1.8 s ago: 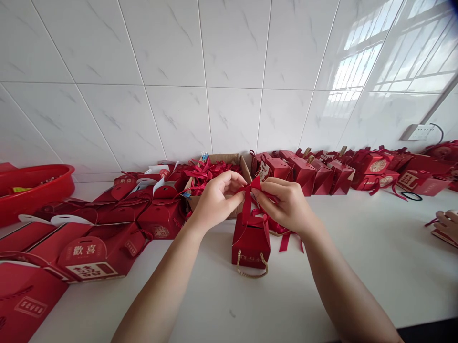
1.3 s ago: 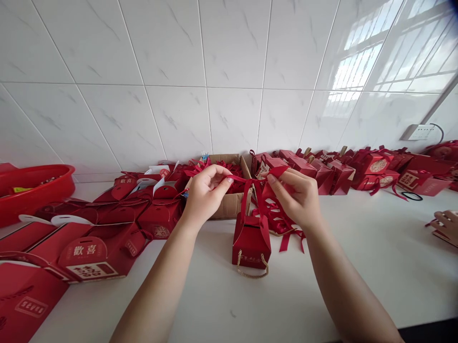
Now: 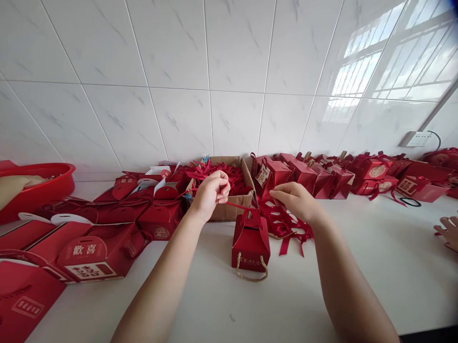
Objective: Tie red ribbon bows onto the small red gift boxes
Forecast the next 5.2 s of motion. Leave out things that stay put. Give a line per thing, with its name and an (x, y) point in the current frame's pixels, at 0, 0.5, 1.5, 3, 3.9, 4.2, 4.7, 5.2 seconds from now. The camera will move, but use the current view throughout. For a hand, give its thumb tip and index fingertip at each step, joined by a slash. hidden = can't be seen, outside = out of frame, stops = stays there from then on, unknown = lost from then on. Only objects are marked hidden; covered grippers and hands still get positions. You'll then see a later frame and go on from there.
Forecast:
small red gift box with gold rope handle: (250, 245) (251, 246) (249, 243) (260, 246) (257, 248) (259, 248) (264, 250) (267, 253)
red satin ribbon: (250, 209) (250, 222) (249, 229) (263, 221) (260, 213) (263, 216) (266, 217) (267, 220)
left hand: (228, 183)/(223, 185) (226, 212)/(224, 212) (227, 229)/(218, 228) (226, 166)/(229, 161) (258, 190)/(256, 192) (252, 185)/(250, 189) (261, 186)/(261, 188) (261, 187)/(260, 191)
right hand: (270, 194)/(284, 204) (286, 210)/(300, 211) (291, 224)/(297, 224) (296, 172)/(291, 178) (274, 183)/(270, 189) (296, 169)/(293, 176) (293, 172)/(290, 180) (298, 174)/(298, 181)

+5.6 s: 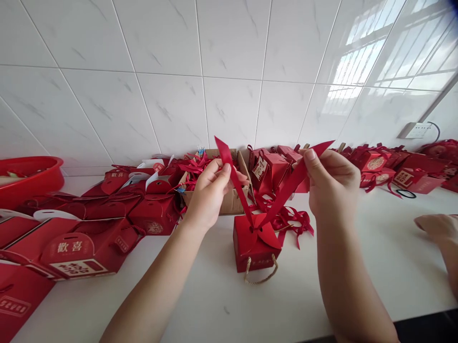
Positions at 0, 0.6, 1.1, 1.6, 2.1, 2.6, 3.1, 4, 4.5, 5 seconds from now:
small red gift box with gold rope handle: (256, 244) (243, 226) (243, 230) (247, 237) (247, 237) (246, 242) (256, 247) (261, 253) stops
red satin ribbon: (258, 218) (245, 213) (246, 216) (249, 223) (249, 224) (249, 230) (255, 233) (254, 232) (252, 231) (257, 231)
left hand: (233, 165)/(236, 171) (242, 220)/(231, 213) (245, 223)/(231, 223) (239, 227)/(232, 230) (232, 221)/(223, 230) (233, 226)/(219, 237) (239, 232)/(225, 245) (244, 237)/(231, 251) (241, 235)/(234, 236) (260, 221)/(256, 223)
right hand: (308, 152)/(306, 165) (274, 173)/(283, 187) (263, 201)/(272, 210) (265, 215)/(276, 225) (269, 212)/(284, 224) (273, 210)/(275, 216) (273, 235)/(273, 242) (266, 226)/(269, 228) (261, 233)/(263, 234) (262, 231)/(262, 231)

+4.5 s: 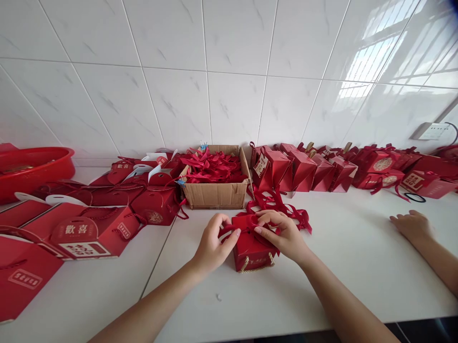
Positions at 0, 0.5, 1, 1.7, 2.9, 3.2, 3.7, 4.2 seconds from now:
red satin ribbon: (247, 225) (252, 225) (256, 226) (261, 217) (253, 218) stops
left hand: (236, 228)/(230, 229) (255, 216)/(252, 217) (261, 216)/(257, 216) (256, 216)/(261, 212) (254, 220)/(258, 220) (252, 218)/(255, 217) (251, 217)/(249, 215) (249, 216)/(243, 217)
right hand: (255, 228)/(258, 229) (256, 226)/(257, 226) (256, 229)/(258, 229) (265, 222)/(265, 229) (257, 227)/(254, 223) (253, 227)/(255, 224) (257, 224)/(254, 222) (258, 220)/(255, 219)

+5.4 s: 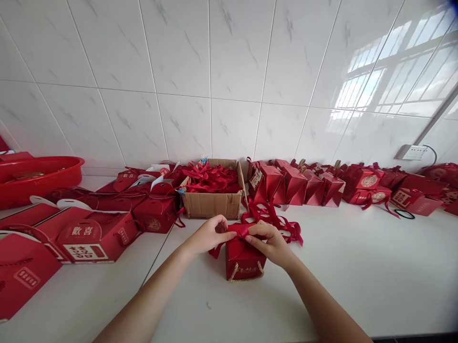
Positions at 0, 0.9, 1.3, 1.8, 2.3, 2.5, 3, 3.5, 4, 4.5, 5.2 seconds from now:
red satin ribbon: (240, 231) (237, 230) (243, 224) (239, 228) (239, 225) (244, 219) (243, 227) (243, 228) (245, 228) (246, 227) (242, 230)
left hand: (238, 232)/(226, 231) (238, 224)/(234, 241) (257, 206)/(259, 212) (243, 226)/(244, 229) (243, 218)/(222, 227) (249, 207)/(245, 213) (246, 232)/(239, 231) (243, 230)/(238, 230) (242, 230)/(241, 231) (246, 235)/(244, 235) (247, 236)/(245, 234)
right hand: (245, 236)/(242, 240) (243, 234)/(240, 240) (241, 237)/(244, 246) (245, 234)/(243, 247) (246, 236)/(245, 248) (246, 235)/(246, 249) (246, 235)/(245, 248) (244, 235)/(244, 243) (247, 230)/(246, 241) (247, 231)/(250, 230) (245, 240)/(242, 231)

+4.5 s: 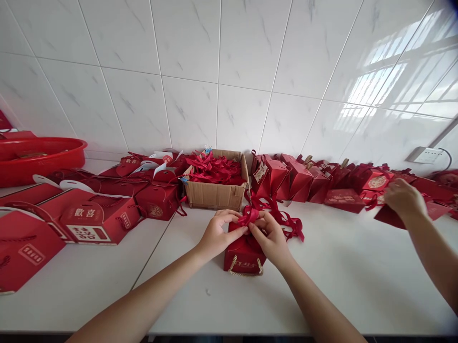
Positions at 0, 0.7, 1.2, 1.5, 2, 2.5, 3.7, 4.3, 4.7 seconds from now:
red satin ribbon: (248, 219) (244, 222) (246, 224) (245, 223) (246, 226) (244, 228) (252, 236) stops
left hand: (248, 227)/(246, 227) (249, 228)/(247, 226) (244, 230)/(244, 228) (242, 229)/(242, 229) (243, 228)/(242, 231) (237, 227)/(240, 228) (237, 230)/(238, 233) (238, 229)/(240, 233) (233, 230)/(233, 233)
right hand: (250, 224)/(252, 223) (247, 232)/(244, 223) (248, 230)/(244, 229) (247, 229)/(244, 231) (247, 229)/(245, 232) (246, 230)/(244, 237) (262, 227)/(262, 227) (250, 232)/(253, 234) (259, 230)/(261, 232)

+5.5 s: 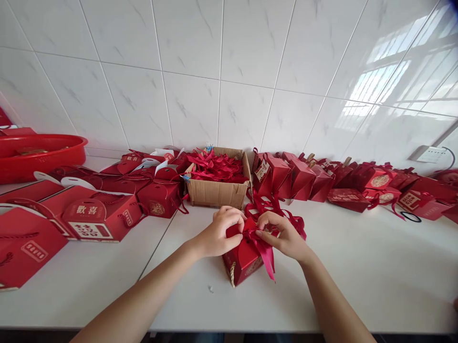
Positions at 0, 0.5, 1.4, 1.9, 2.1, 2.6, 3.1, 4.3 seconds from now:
red satin ribbon: (254, 234) (255, 238) (256, 240) stops
left hand: (238, 237)/(239, 235) (247, 236)/(242, 236) (247, 230)/(241, 239) (244, 230)/(237, 235) (244, 232)/(235, 236) (249, 237)/(242, 242) (251, 230)/(241, 241) (250, 233)/(244, 232)
right hand: (258, 232)/(259, 233) (258, 234)/(259, 238) (257, 225)/(262, 238) (250, 235)/(270, 239) (251, 236)/(271, 239) (260, 226)/(263, 236) (263, 228)/(264, 239) (260, 233)/(259, 233)

